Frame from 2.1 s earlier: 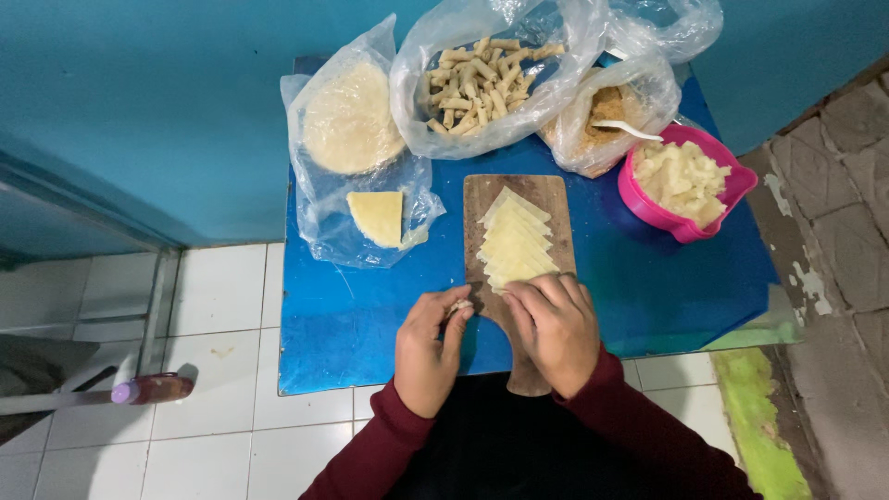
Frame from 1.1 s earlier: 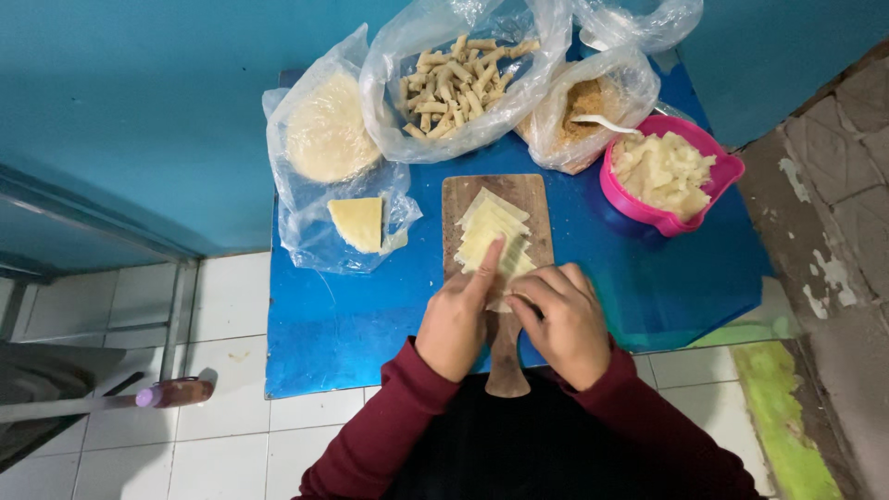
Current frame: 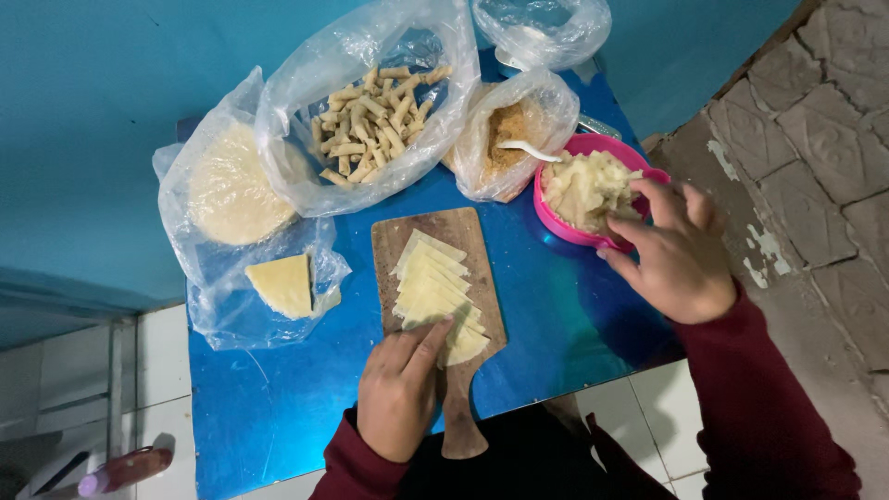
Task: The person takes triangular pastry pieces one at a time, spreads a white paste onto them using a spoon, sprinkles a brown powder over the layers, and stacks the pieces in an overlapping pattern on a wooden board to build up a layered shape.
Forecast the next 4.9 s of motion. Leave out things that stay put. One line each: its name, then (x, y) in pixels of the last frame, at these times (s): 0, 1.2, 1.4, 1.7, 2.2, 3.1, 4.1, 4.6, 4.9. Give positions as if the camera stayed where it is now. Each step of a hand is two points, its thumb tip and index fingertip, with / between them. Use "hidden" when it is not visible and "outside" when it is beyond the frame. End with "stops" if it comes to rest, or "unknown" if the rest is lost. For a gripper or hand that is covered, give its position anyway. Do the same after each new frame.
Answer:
left hand: (427, 362)/(445, 317) (405, 405)/(441, 364) (409, 411)/(445, 370) (412, 411)/(453, 369) (432, 406)/(471, 363) (445, 383)/(473, 352) (458, 323)/(428, 261) (461, 331)/(433, 269) (464, 335)/(433, 270)
right hand: (604, 256)/(614, 228) (594, 245)/(601, 189) (603, 243)/(612, 201) (601, 239)/(595, 169) (600, 233)/(595, 208) (572, 218)/(581, 198) (513, 309)/(466, 303) (504, 305)/(481, 284) (509, 320)/(467, 318)

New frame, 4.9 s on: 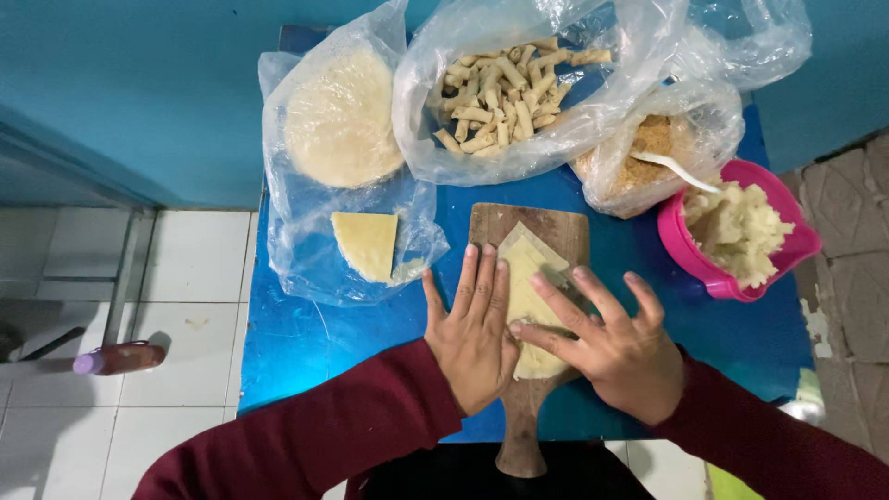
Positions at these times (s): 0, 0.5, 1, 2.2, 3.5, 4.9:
right hand: (563, 334)/(519, 318) (573, 257)/(516, 239) (579, 255)/(520, 237) (581, 338)/(524, 324) (606, 266)/(582, 230) (628, 284)/(578, 252)

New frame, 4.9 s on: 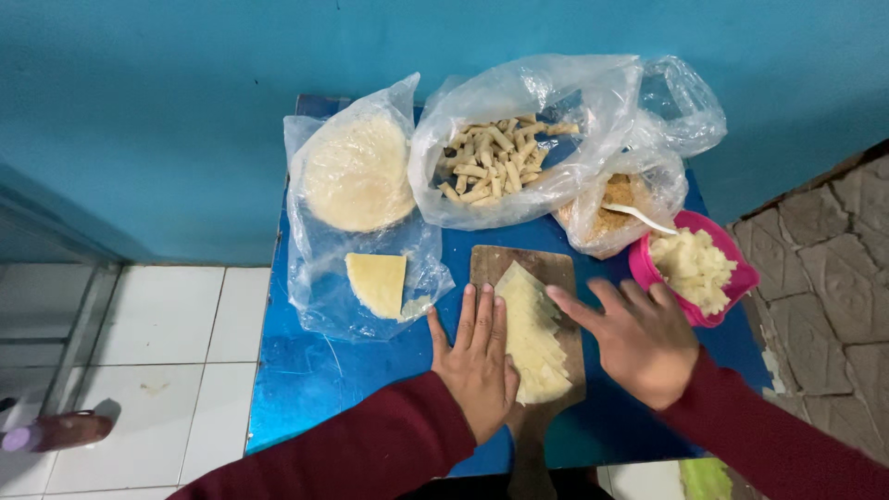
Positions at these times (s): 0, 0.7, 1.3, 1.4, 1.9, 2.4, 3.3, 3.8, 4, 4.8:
right hand: (607, 324)/(560, 296) (569, 307)/(505, 282) (568, 276)/(516, 255) (563, 272)/(524, 251) (572, 272)/(528, 264) (563, 283)/(526, 276) (564, 324)/(514, 329) (565, 329)/(508, 338) (563, 304)/(507, 295) (585, 287)/(547, 283)

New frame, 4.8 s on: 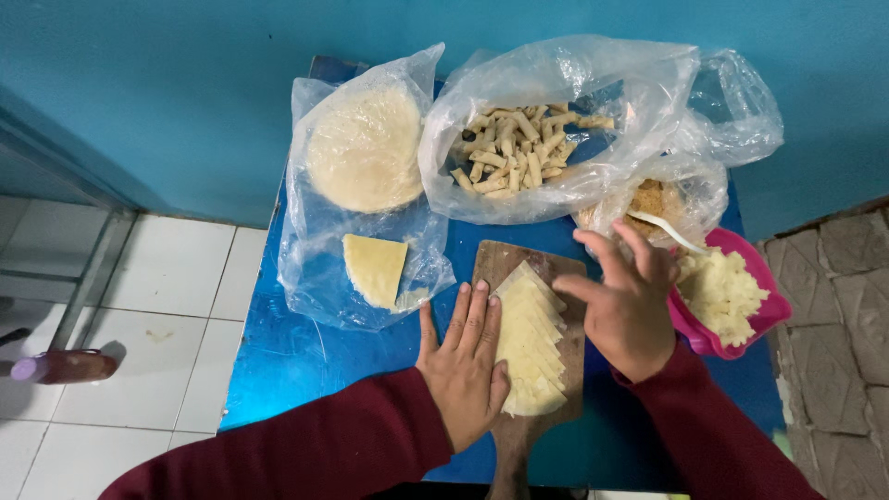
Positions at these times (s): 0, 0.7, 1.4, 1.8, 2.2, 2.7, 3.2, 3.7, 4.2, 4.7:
right hand: (595, 293)/(556, 284) (585, 285)/(548, 270) (545, 442)/(518, 371) (594, 385)/(548, 359) (581, 391)/(524, 350) (595, 409)/(555, 366) (594, 415)/(542, 384) (586, 374)/(531, 351) (664, 333)/(657, 306) (676, 241)/(690, 217)

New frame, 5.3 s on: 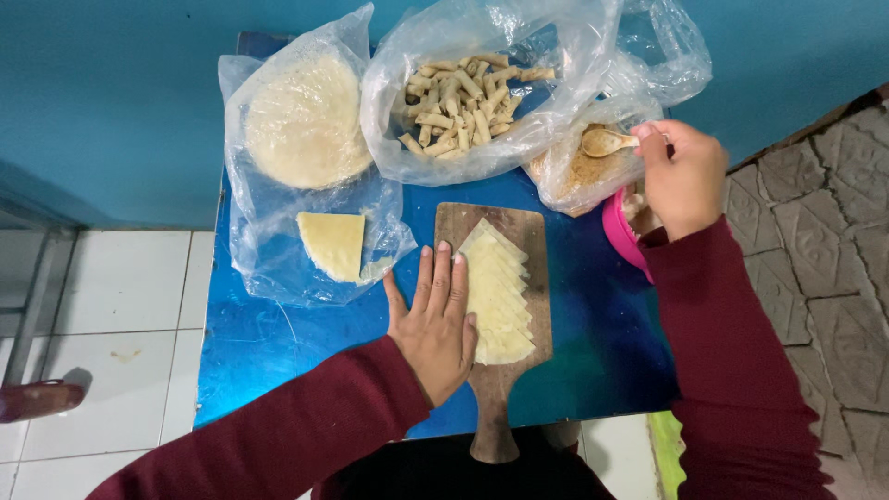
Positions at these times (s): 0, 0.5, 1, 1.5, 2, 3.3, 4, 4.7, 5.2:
white plastic spoon: (618, 142) (612, 151) (627, 158) (597, 149) (600, 214) (605, 159) (586, 168) stops
left hand: (470, 318)/(456, 256) (468, 318)/(456, 255) (469, 313)/(455, 253) (467, 313)/(459, 254) (446, 342)/(436, 326) (469, 337)/(463, 321) (473, 339)/(461, 319) (471, 343)/(465, 314) (476, 348)/(484, 335)
right hand: (640, 122)/(633, 125) (642, 126)/(627, 131) (678, 144)/(663, 146) (623, 121)/(609, 123) (653, 202)/(635, 221) (616, 177)/(615, 162) (517, 342)/(530, 332) (485, 359)/(503, 331) (499, 346)/(510, 337)

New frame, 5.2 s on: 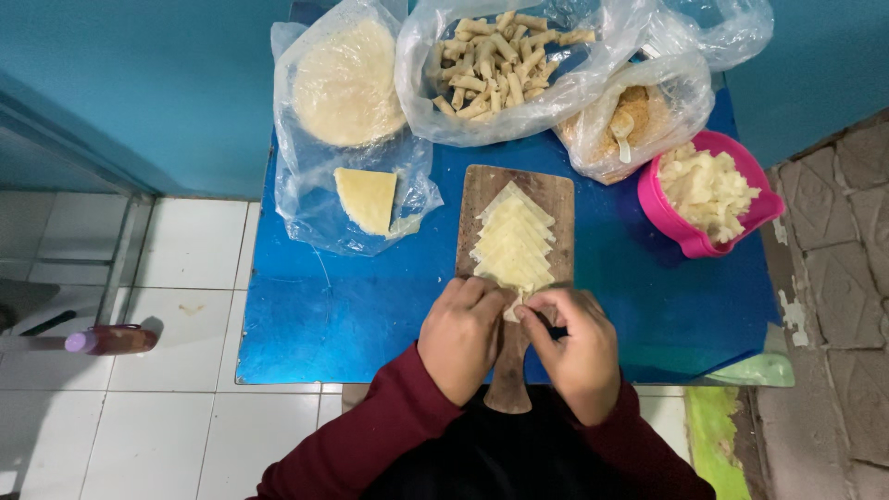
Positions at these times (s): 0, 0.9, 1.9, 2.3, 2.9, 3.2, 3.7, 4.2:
triangular pastry piece: (515, 306) (520, 304) (520, 294) (514, 287) (517, 290) (516, 285) (517, 289) (513, 279)
left hand: (500, 312)/(508, 299) (504, 315)/(512, 300) (511, 298)/(504, 283) (508, 286)/(502, 275) (507, 295)/(509, 286) (507, 285)/(503, 274) (507, 288)/(510, 281) (503, 283)/(504, 273)
right hand: (523, 313)/(534, 304) (531, 302)/(539, 289) (526, 292)/(536, 295) (528, 289)/(545, 277) (529, 297)/(521, 288) (528, 294)/(536, 288) (531, 297)/(530, 288) (527, 286)/(527, 274)

